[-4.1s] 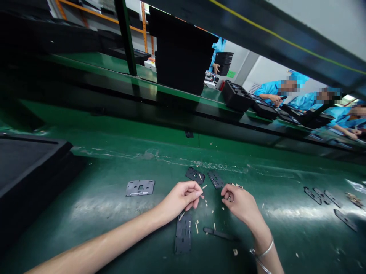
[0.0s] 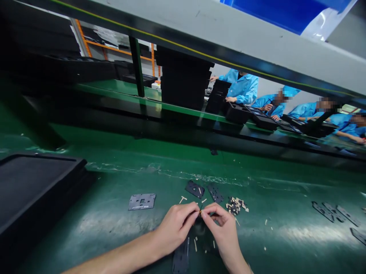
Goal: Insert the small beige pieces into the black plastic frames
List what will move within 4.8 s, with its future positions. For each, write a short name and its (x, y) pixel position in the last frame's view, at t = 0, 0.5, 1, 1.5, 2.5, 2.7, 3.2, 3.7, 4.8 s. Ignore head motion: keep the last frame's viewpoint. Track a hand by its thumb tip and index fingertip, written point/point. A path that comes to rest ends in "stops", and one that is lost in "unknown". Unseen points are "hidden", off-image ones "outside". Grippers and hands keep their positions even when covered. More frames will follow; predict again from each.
black plastic frame: (139, 136) (139, 136) (139, 136) (139, 136) (168, 133) (192, 163) (202, 196) (211, 225) (205, 216)
small black and beige piece: (200, 212) (203, 216) (202, 209) (200, 216) (209, 207) (211, 206) (219, 210) (216, 210) (216, 205)
left hand: (198, 212)/(197, 222) (199, 216)/(205, 218) (201, 210)/(198, 218) (202, 216)/(198, 225) (170, 138)/(170, 141) (192, 168)/(191, 172) (209, 209)/(204, 211) (209, 207)/(207, 222) (203, 203)/(207, 204)
right hand: (203, 212)/(203, 217) (215, 208)/(212, 209) (207, 211)/(204, 212) (201, 213)/(203, 218) unknown

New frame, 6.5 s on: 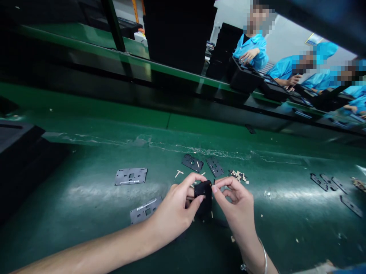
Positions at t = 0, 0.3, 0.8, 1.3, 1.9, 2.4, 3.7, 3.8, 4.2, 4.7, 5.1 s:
black plastic frame: (203, 199) (203, 200) (203, 201) (203, 201) (205, 200) (207, 198) (202, 193) (204, 194) (202, 191) (204, 194) (209, 204)
small black and beige piece: (214, 183) (214, 182) (214, 182) (214, 182) (215, 182) (218, 184) (213, 200) (214, 197) (217, 189) (221, 191) (212, 193)
left hand: (205, 196)/(207, 186) (204, 197)/(208, 187) (203, 198)/(208, 189) (204, 199)/(209, 188) (209, 197)/(210, 186) (213, 198)/(209, 183) (196, 194)/(219, 181) (196, 194)/(219, 182) (202, 195)/(213, 175) (209, 193)/(221, 174) (215, 210)/(225, 183)
right hand: (214, 187)/(215, 191) (214, 186)/(216, 190) (213, 186)/(215, 190) (213, 186)/(215, 190) (216, 185)/(216, 190) (216, 189)/(218, 193) (212, 202)/(213, 200) (212, 200)/(214, 201) (220, 187)/(218, 197) (221, 192)/(223, 194) (216, 194)/(214, 198)

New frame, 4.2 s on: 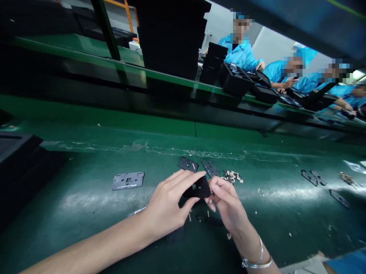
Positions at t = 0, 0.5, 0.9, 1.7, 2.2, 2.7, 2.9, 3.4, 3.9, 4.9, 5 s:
black plastic frame: (196, 190) (198, 192) (202, 201) (197, 202) (192, 197) (196, 207) (196, 206) (199, 208) stops
left hand: (196, 194)/(206, 174) (201, 190)/(213, 173) (208, 206)/(217, 181) (200, 188)/(211, 196) (196, 181)/(211, 189) (202, 190)/(210, 219) (202, 191)/(209, 222) (205, 195)/(208, 225) (202, 193)/(210, 218) (201, 194)/(208, 224) (201, 194)/(208, 224)
right hand: (212, 185)/(211, 195) (214, 190)/(215, 191) (209, 192)/(207, 195) (218, 189)/(215, 186) (218, 185)/(213, 185) (206, 190)/(204, 193) (205, 190)/(204, 193) (206, 191)/(206, 197) (206, 191)/(204, 197) (210, 190)/(205, 198) (209, 190)/(205, 198)

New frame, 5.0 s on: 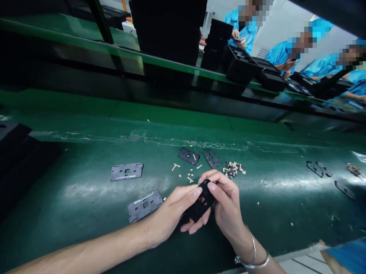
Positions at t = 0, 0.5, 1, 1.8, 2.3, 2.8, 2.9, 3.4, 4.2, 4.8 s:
black plastic frame: (200, 201) (199, 203) (198, 201) (196, 203) (195, 203) (194, 202) (194, 203) (196, 200) (183, 110) (190, 108)
left hand: (203, 186)/(210, 217) (204, 188)/(209, 220) (202, 186)/(207, 216) (203, 186)/(203, 214) (203, 187)/(202, 215) (202, 187)/(202, 215) (203, 188)/(203, 216) (201, 187)/(204, 215) (184, 115)/(183, 115) (179, 126)/(181, 127)
right hand: (211, 182)/(207, 190) (209, 184)/(206, 192) (211, 181)/(204, 190) (206, 181)/(205, 187) (205, 182)/(206, 188) (204, 182)/(206, 187) (204, 183)/(206, 189) (208, 182)/(205, 188) (226, 163)/(223, 165) (237, 168)/(234, 171)

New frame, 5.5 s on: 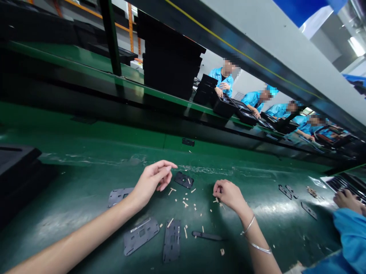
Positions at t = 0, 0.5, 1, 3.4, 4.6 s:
small black and beige piece: hidden (216, 190) (190, 198) (189, 191) (189, 200)
left hand: (173, 168)/(176, 170) (180, 179)/(183, 180) (191, 201)/(187, 209) (188, 194)/(189, 200) (187, 201)/(185, 211)
right hand: (217, 194)/(216, 194) (215, 188)/(216, 191) (191, 200)/(189, 197) (200, 195)/(199, 194) (196, 205)/(190, 204)

